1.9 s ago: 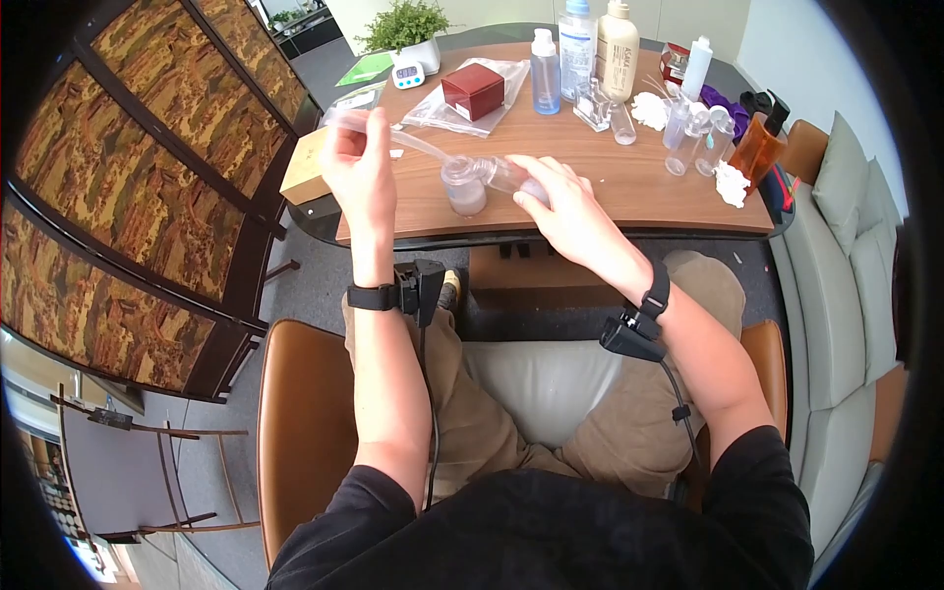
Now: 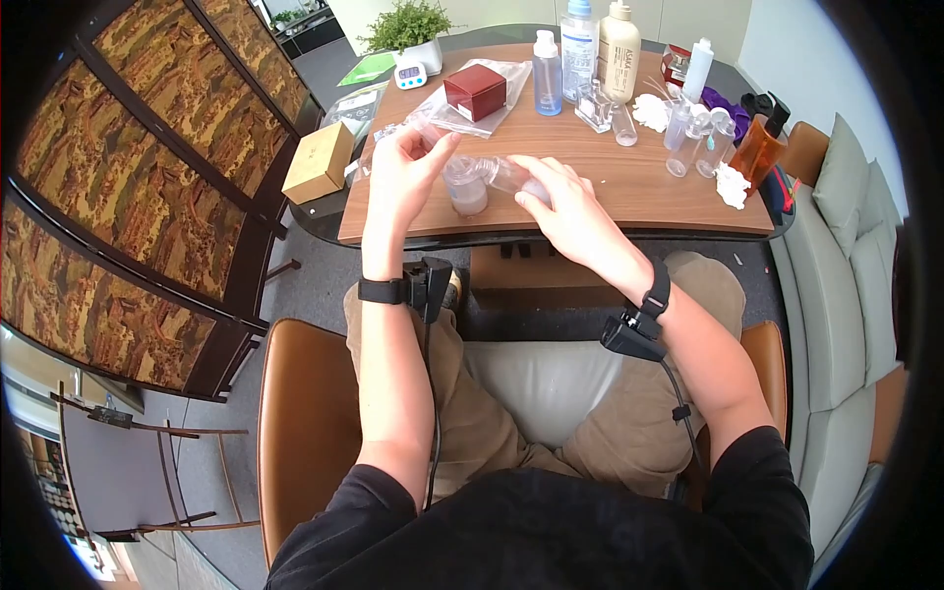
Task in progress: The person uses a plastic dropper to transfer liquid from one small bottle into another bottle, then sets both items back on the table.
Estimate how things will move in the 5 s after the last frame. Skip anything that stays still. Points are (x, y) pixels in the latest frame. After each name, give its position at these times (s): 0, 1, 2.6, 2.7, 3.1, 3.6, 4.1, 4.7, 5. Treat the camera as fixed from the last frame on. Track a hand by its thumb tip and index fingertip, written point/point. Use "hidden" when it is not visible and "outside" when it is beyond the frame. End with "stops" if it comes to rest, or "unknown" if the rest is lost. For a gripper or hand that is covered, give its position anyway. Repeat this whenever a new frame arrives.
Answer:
clear plastic dropper: (437, 143) (437, 145) (406, 136) (410, 137) (438, 146) (437, 147) (437, 147) (428, 142) (401, 137)
left hand: (456, 135)/(448, 144) (456, 138)/(447, 147) (383, 112)/(387, 122) (391, 112)/(396, 123) (450, 128)/(443, 139) (455, 133)/(448, 142) (455, 134)/(448, 142) (436, 125)/(428, 135) (381, 110)/(386, 119)

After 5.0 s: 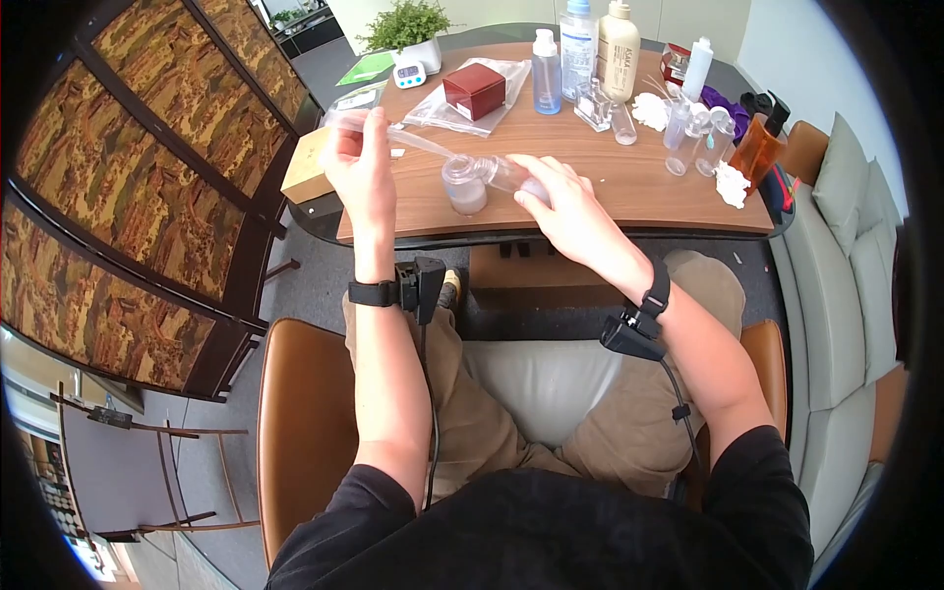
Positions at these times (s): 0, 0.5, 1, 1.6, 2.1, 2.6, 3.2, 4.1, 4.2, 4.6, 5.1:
clear plastic dropper: (400, 136) (424, 136) (414, 133) (417, 139) (438, 143) (436, 142) (437, 142) (424, 136) (424, 135) (417, 134) (413, 138)
left hand: (380, 109)/(385, 118) (416, 110)/(418, 124) (398, 111)/(401, 119) (413, 116)/(412, 126) (454, 135)/(444, 144) (454, 136)/(443, 146) (453, 135)/(444, 144) (412, 111)/(415, 116) (411, 111)/(414, 116) (400, 113)/(404, 122) (401, 111)/(405, 120)

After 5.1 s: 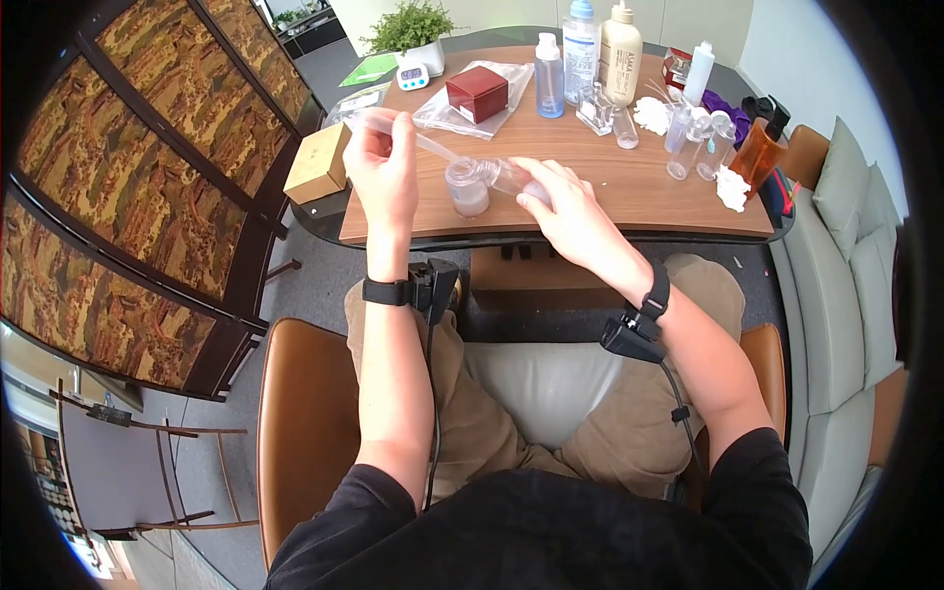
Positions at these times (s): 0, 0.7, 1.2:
clear plastic dropper: (417, 140) (445, 144) (439, 147)
small clear narrow-neck bottle: (515, 180) (517, 179) (542, 167)
left hand: (405, 113)/(409, 123) (464, 138)/(449, 144) (462, 131)/(436, 159)
right hand: (523, 200)/(516, 163) (523, 198)/(518, 164) (540, 182)/(546, 154)

